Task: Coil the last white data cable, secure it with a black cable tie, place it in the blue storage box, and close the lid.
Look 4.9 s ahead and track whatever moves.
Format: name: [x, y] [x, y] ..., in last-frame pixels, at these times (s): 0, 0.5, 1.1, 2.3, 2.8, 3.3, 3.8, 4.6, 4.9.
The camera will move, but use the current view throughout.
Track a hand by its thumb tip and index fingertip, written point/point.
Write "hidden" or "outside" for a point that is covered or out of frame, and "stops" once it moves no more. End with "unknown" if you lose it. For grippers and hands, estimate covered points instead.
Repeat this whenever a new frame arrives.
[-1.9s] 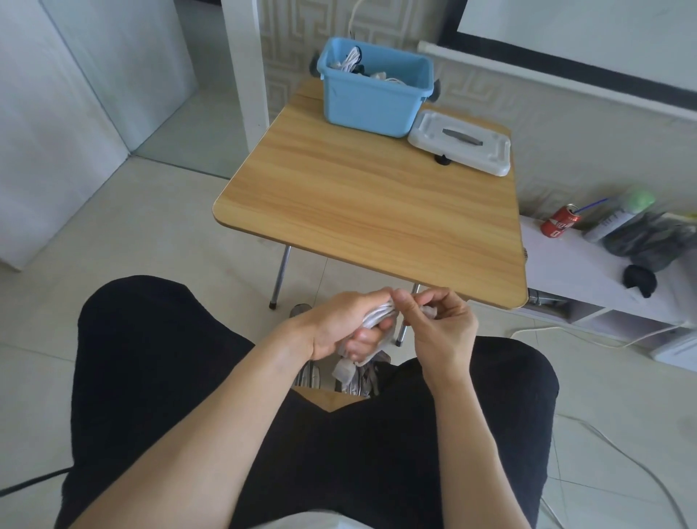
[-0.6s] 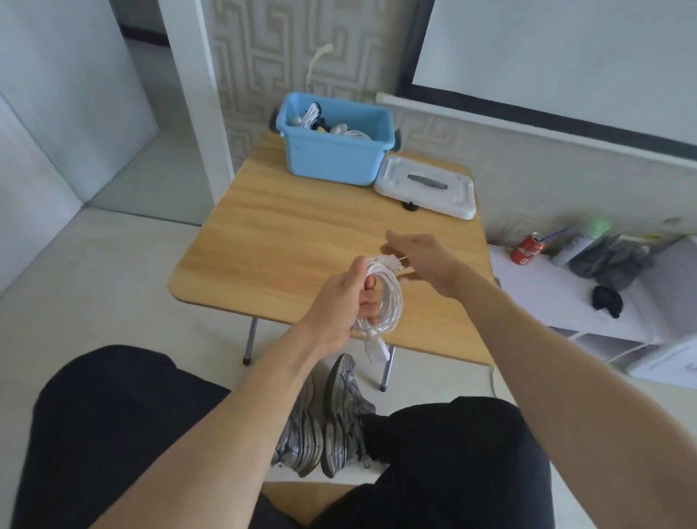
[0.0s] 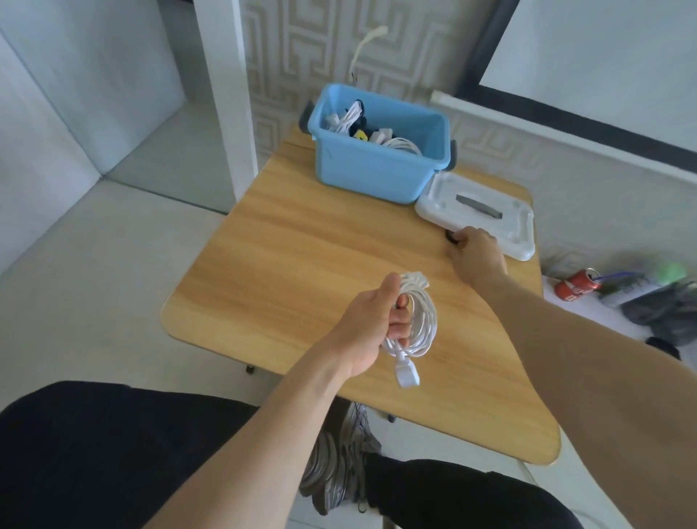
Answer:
white coiled data cable: [414, 319] [407, 323] [369, 399] [364, 456] [349, 476] [361, 480] [351, 464] [356, 497] [361, 475]
black cable tie: [451, 237] [442, 244] [396, 374] outside [375, 511] outside outside outside outside
left hand: [397, 274]/[398, 307] [390, 280]/[392, 312] [347, 350]/[392, 381] [364, 476]/[357, 471] [343, 475]/[349, 503] [361, 483]/[361, 495] [365, 461]/[357, 472] [375, 475]/[389, 485] [394, 502]/[391, 478]
right hand: [451, 246]/[456, 234] [443, 247]/[446, 252] [388, 357]/[390, 376] outside outside/[385, 510] [371, 521]/[385, 518] [374, 525]/[372, 512] [384, 511]/[381, 493] [383, 509]/[375, 486]

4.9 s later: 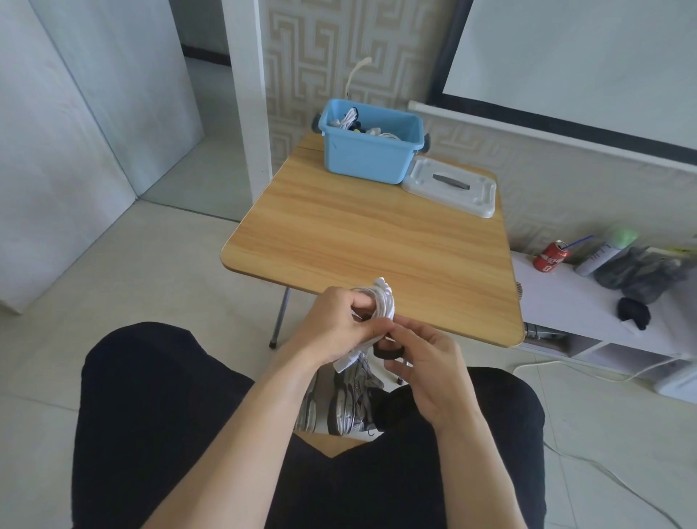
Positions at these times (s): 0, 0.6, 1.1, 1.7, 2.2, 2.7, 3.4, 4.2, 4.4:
white coiled data cable: [374, 311] [398, 332] [395, 341] [416, 318] [387, 338] [389, 370] [392, 375] [386, 358] [382, 359]
black cable tie: [387, 349] [393, 374] [393, 383] [427, 362] [396, 319] [397, 333] [407, 323] [386, 314] [380, 325]
left hand: [395, 321]/[393, 314] [393, 356]/[383, 354] [379, 364]/[386, 369] [419, 338]/[424, 333] [391, 328]/[390, 329] [399, 344]/[396, 344] [414, 340]/[398, 350] [395, 325]/[384, 328] [387, 319]/[381, 323]
right hand: [389, 327]/[383, 321] [381, 336]/[377, 348] [385, 364]/[380, 366] [416, 333]/[414, 329] [421, 336]/[401, 338] [399, 348]/[409, 345] [403, 321]/[413, 322] [382, 346]/[390, 332] [376, 349]/[384, 336]

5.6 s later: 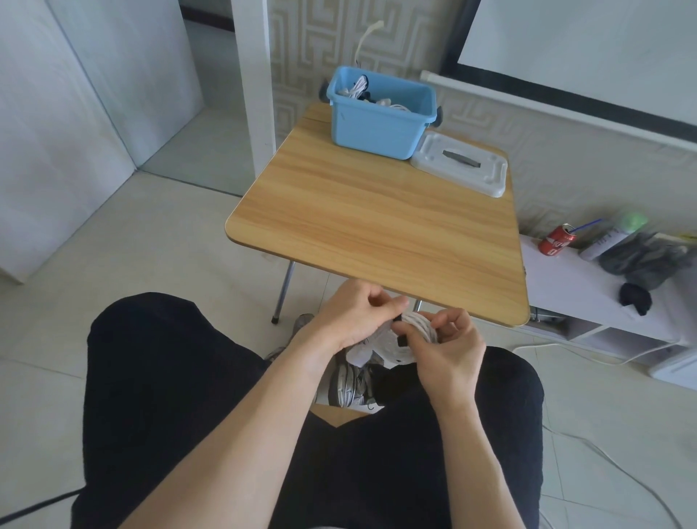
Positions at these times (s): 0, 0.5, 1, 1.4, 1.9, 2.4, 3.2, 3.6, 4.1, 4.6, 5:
black cable tie: [400, 329] [399, 307] [392, 303] [398, 301] [401, 304] [411, 301] [391, 307] [382, 309] [400, 308] [399, 284] [398, 265]
left hand: [410, 296]/[395, 316] [403, 301]/[394, 311] [394, 306]/[390, 311] [391, 317]/[389, 315] [396, 316]/[390, 316] [404, 298]/[401, 320] [397, 293]/[390, 307] [386, 297]/[390, 309] [403, 281]/[404, 316] [406, 285]/[396, 316] [397, 284]/[393, 314]
right hand: [396, 326]/[431, 327] [409, 313]/[425, 316] [403, 308]/[402, 302] [397, 315]/[403, 310] [402, 316]/[403, 306] [411, 307]/[411, 305] [399, 310]/[390, 291] [396, 315]/[391, 297] [411, 307]/[409, 294] [408, 303]/[406, 291] [390, 302]/[384, 296]

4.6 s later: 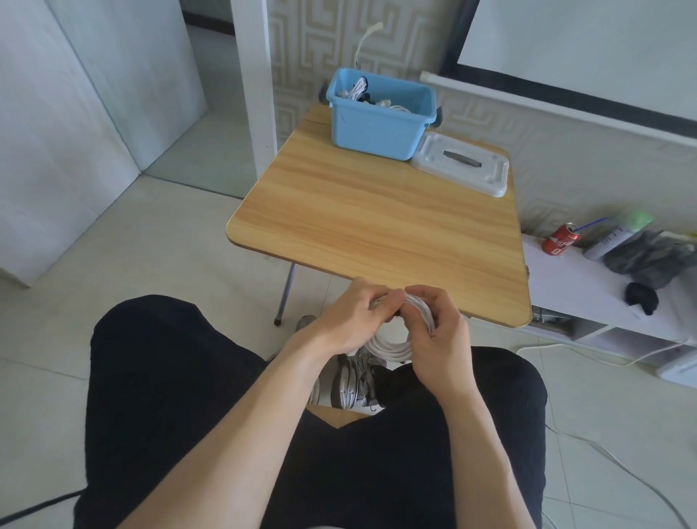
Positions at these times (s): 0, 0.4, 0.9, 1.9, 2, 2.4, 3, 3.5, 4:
white coiled data cable: [396, 330] [389, 334] [386, 268] [408, 9] [409, 23] [389, 77] [391, 86] [391, 86] hidden
black cable tie: [397, 284] [396, 265] [396, 243] [416, 25] [411, 39] [394, 86] [401, 102] [401, 102] hidden
white box lid with grey handle: [462, 164] [462, 164] [462, 164] [462, 164] [462, 164] [462, 164] [467, 163] [469, 75] [402, 97]
left hand: [405, 285]/[396, 317] [395, 285]/[392, 315] [391, 242]/[385, 265] [366, 90]/[358, 74] [373, 93]/[364, 72] [374, 96]/[366, 75] [372, 96]/[368, 83] [371, 106]/[368, 84] [341, 75]/[341, 91]
right hand: [407, 304]/[405, 292] [389, 303]/[383, 296] [386, 248]/[384, 270] [419, 34]/[409, 39] [412, 50]/[398, 54] [391, 102]/[411, 108] [431, 173]/[435, 166] [459, 90]/[462, 89] [372, 111]/[367, 107]

